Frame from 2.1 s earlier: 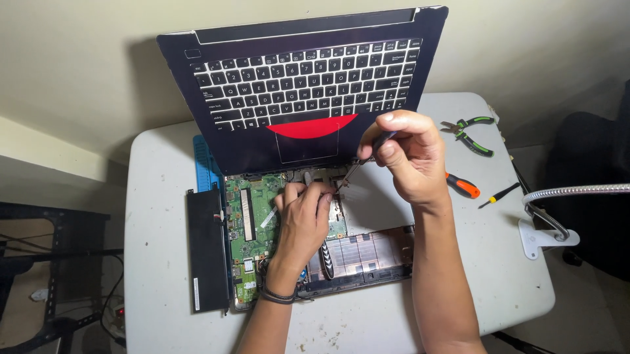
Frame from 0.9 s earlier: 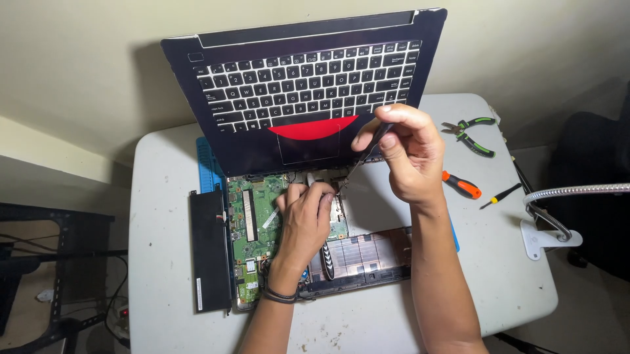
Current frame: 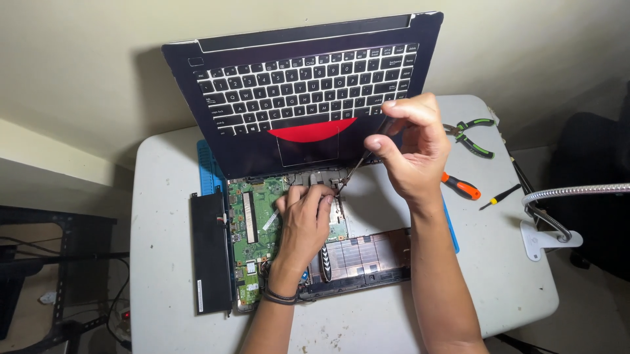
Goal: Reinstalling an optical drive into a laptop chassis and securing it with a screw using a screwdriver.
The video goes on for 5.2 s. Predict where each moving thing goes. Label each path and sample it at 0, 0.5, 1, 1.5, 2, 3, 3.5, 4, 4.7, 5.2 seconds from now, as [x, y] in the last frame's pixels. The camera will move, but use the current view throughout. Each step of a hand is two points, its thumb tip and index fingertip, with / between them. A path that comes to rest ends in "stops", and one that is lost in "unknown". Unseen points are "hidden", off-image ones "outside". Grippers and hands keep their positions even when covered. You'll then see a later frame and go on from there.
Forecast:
black precision screwdriver with blue cap: [368, 152] [373, 151] [372, 152] [376, 155] [373, 155] [414, 150] [417, 151] [414, 156] [389, 183] [378, 185]
left hand: [328, 198]/[332, 198] [329, 197]/[333, 199] [329, 196]/[329, 195] [326, 196]/[323, 200] [323, 193]/[320, 198] [304, 192]/[301, 189] [307, 193]/[305, 190] [318, 197]/[315, 193] [327, 213]/[336, 215] [329, 217]/[337, 216]
right hand: [372, 135]/[390, 104] [376, 131]/[398, 107] [385, 128]/[392, 103] [380, 127]/[411, 105] [385, 135]/[399, 110] [498, 111]/[511, 114] [502, 111]/[517, 113] [489, 116]/[514, 117] [417, 154]/[442, 143] [402, 162]/[421, 152]

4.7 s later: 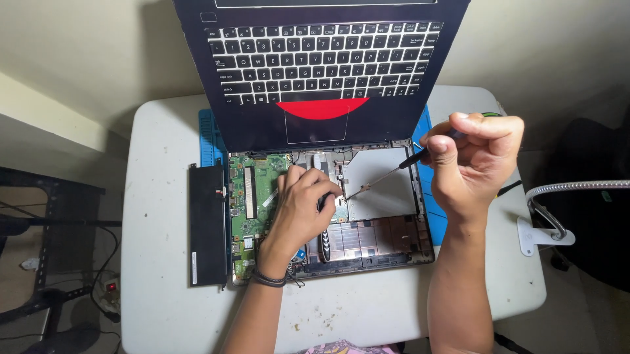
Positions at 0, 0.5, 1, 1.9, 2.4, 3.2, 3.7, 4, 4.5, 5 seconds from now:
black precision screwdriver with blue cap: [406, 164] [394, 165] [391, 157] [391, 150] [395, 146] [397, 152] [396, 146] [392, 151] [393, 149] [389, 153]
right hand: [439, 136]/[465, 127] [423, 143]/[443, 135] [420, 137]/[428, 109] [415, 123]/[430, 93] [432, 114]/[432, 92] [420, 124]/[441, 104] [430, 117]/[440, 93] [408, 120]/[436, 102] [408, 119]/[442, 97] [411, 133]/[427, 88]

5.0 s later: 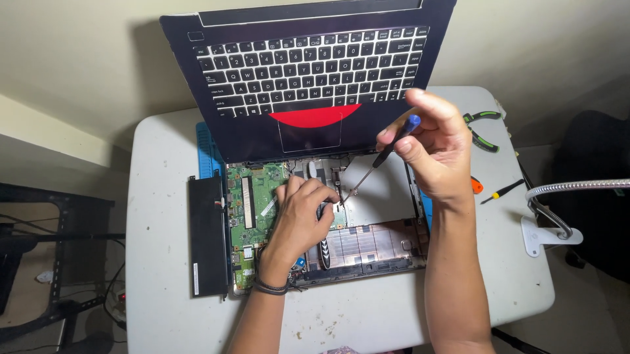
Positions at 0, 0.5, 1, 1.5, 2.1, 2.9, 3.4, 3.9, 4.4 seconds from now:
black precision screwdriver with blue cap: [380, 159] [378, 158] [372, 157] [370, 162] [366, 159] [328, 137] [333, 133] [332, 141] [342, 139]
left hand: [329, 207]/[337, 205] [330, 208]/[338, 205] [329, 204]/[338, 203] [313, 192]/[323, 183] [268, 173]/[276, 169] [273, 192]/[274, 180] [274, 183]/[274, 175] [273, 182]/[279, 184] [249, 176]/[258, 178]
right hand: [401, 138]/[414, 93] [401, 133]/[400, 102] [381, 129]/[409, 95] [378, 135]/[394, 110] [370, 132]/[389, 112] [346, 104]/[377, 76] [353, 103]/[379, 77] [351, 113]/[377, 86] [365, 109]/[391, 89]

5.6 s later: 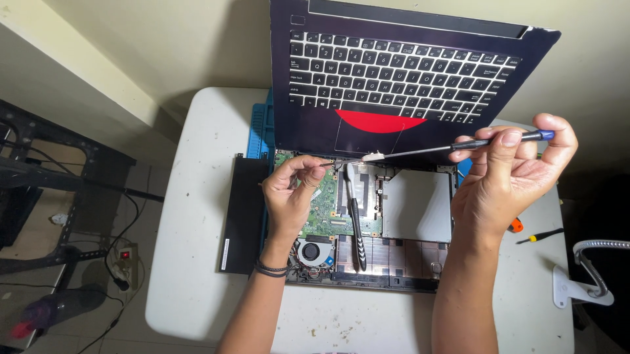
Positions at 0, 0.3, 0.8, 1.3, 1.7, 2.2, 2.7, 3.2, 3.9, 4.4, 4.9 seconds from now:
black precision screwdriver with blue cap: [454, 147] [453, 146] [435, 154] [398, 177] [393, 181] [378, 180] [370, 166] [361, 168] [360, 172] [360, 171] [364, 177]
left hand: [321, 170]/[320, 166] [322, 169]/[322, 168] [301, 163]/[305, 153] [304, 164]/[308, 156] [306, 165]/[311, 157] [341, 186]/[354, 183] [361, 198]/[364, 189] [351, 188]/[365, 190] [355, 192]/[366, 197] [351, 190]/[366, 201] [353, 192]/[368, 204]
right hand: [513, 124]/[538, 123] [511, 126]/[540, 120] [480, 132]/[508, 125] [428, 156]/[445, 145] [420, 165]/[436, 152] [386, 171]/[406, 146] [348, 163]/[370, 134] [373, 149]/[362, 123] [354, 156]/[373, 133] [386, 150]/[372, 126] [379, 160]/[389, 112]

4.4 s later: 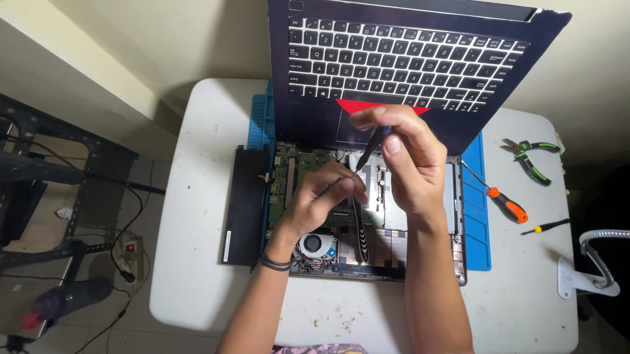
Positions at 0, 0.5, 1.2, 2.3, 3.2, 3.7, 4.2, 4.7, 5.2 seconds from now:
black precision screwdriver with blue cap: [362, 160] [366, 166] [363, 162] [407, 145] [418, 145] [413, 143] [477, 124] [445, 134] [445, 136]
left hand: [353, 180]/[368, 192] [355, 182]/[370, 194] [348, 178]/[368, 179] [357, 187]/[361, 170] [355, 184]/[357, 175] [327, 160]/[334, 161] [311, 156]/[310, 151] [318, 161]/[306, 156] [320, 161]/[307, 159]
right hand: [389, 138]/[374, 113] [381, 148]/[392, 99] [372, 146]/[371, 111] [454, 115]/[473, 90] [471, 118]/[493, 95] [469, 118]/[491, 97] [562, 113]/[584, 115] [523, 116]/[543, 114] [527, 117]/[548, 117]

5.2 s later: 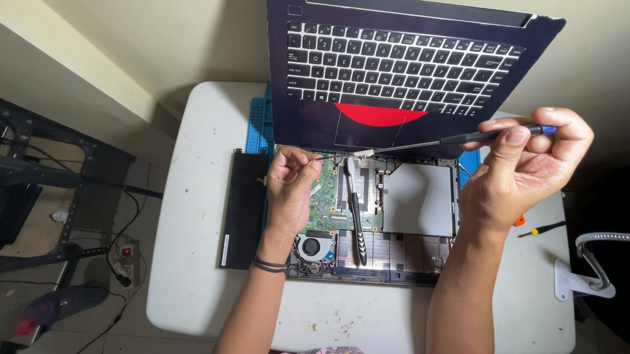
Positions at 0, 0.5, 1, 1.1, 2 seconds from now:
black precision screwdriver with blue cap: [441, 142] [442, 144] [449, 148] [449, 148] [399, 147]
left hand: [317, 166]/[304, 164] [316, 165]/[303, 163] [323, 165]/[310, 167] [325, 166]/[312, 167] [248, 172]/[256, 165]
right hand: [521, 123]/[541, 123] [522, 127]/[541, 127] [530, 134]/[552, 134] [533, 136]/[554, 131] [447, 134]/[460, 129]

